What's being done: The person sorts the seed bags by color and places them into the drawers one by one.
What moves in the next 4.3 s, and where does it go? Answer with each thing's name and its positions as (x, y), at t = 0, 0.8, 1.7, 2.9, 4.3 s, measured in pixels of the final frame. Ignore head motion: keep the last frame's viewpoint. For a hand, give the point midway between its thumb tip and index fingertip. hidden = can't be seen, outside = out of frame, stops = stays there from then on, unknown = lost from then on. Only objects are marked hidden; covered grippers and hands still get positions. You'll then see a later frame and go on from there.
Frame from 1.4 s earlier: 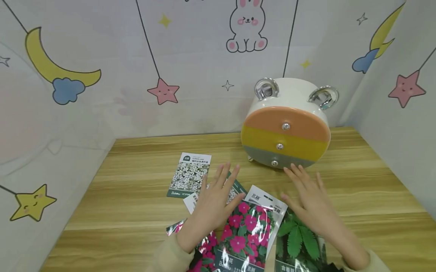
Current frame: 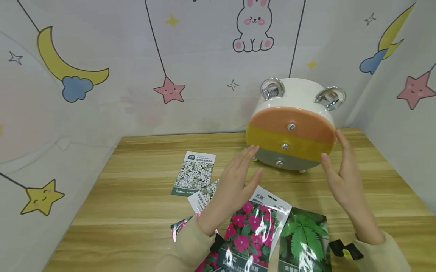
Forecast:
left hand: (256, 158) (268, 145) (280, 137) (289, 127) (289, 128)
right hand: (323, 141) (333, 128) (333, 119) stops

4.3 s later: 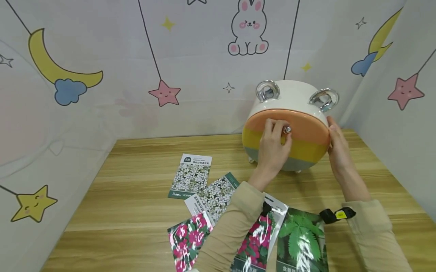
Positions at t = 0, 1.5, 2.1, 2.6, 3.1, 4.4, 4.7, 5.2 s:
orange drawer with silver knob: (287, 126) (288, 136) (288, 138) (288, 141) stops
left hand: (284, 130) (284, 145) (284, 150) (285, 155) (282, 162) (273, 171) (271, 182) (263, 213)

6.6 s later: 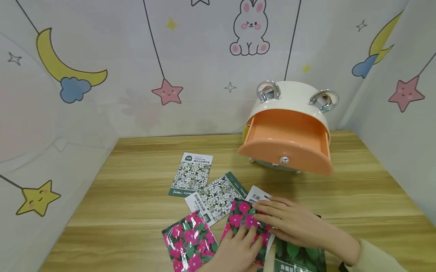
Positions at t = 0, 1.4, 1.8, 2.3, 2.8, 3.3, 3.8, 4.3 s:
pink flower seed bag: (243, 233) (242, 233) (240, 229) (239, 221) (248, 214) (258, 211) (267, 206) (279, 198)
left hand: (257, 249) (259, 260) (257, 257) (254, 243) (245, 227) (244, 220) (242, 214) (246, 207)
right hand: (257, 223) (254, 227) (255, 225) (264, 216) (279, 213) (293, 214) (305, 215) (322, 211)

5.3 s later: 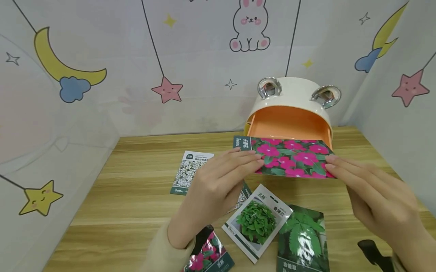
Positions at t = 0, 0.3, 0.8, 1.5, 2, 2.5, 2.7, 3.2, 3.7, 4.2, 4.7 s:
pink flower seed bag: (285, 157) (287, 147) (288, 131) (288, 131) stops
left hand: (248, 166) (251, 150) (257, 132) (260, 131) (260, 130) (258, 125) (257, 126) (257, 125) (255, 126) (253, 132) (252, 140)
right hand: (332, 173) (330, 159) (324, 144) (318, 142) (318, 141) (315, 142) (315, 142) (315, 142) (316, 137) (321, 139) (324, 145)

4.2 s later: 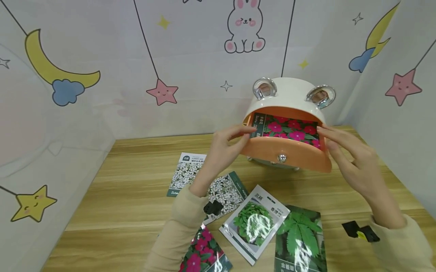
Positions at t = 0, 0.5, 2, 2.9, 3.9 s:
pink flower seed bag: (202, 251) (202, 251) (202, 251) (202, 251) (191, 252)
left hand: (249, 133) (247, 141) (228, 216) (212, 243) (199, 260)
right hand: (317, 139) (319, 145) (253, 213) (225, 246) (208, 266)

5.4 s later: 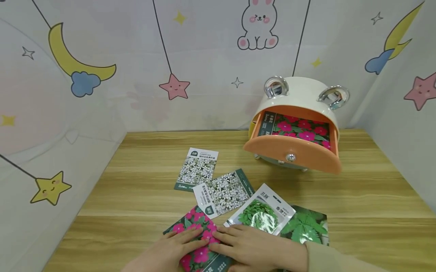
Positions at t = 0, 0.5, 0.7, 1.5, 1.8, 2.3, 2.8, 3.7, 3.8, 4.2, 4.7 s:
pink flower seed bag: (198, 242) (208, 239) (209, 237) (212, 226) (216, 222) (226, 220) (234, 214) (251, 206) (254, 206) (262, 201) (276, 187)
left hand: (203, 257) (207, 251) (207, 246) (191, 226) (190, 225) (196, 222) (201, 219) (218, 217) (219, 216) (226, 211) (240, 197)
right hand: (213, 255) (206, 266) (206, 263) (213, 254) (217, 253) (229, 252) (244, 238) (278, 224) (282, 223) (298, 223) (315, 212)

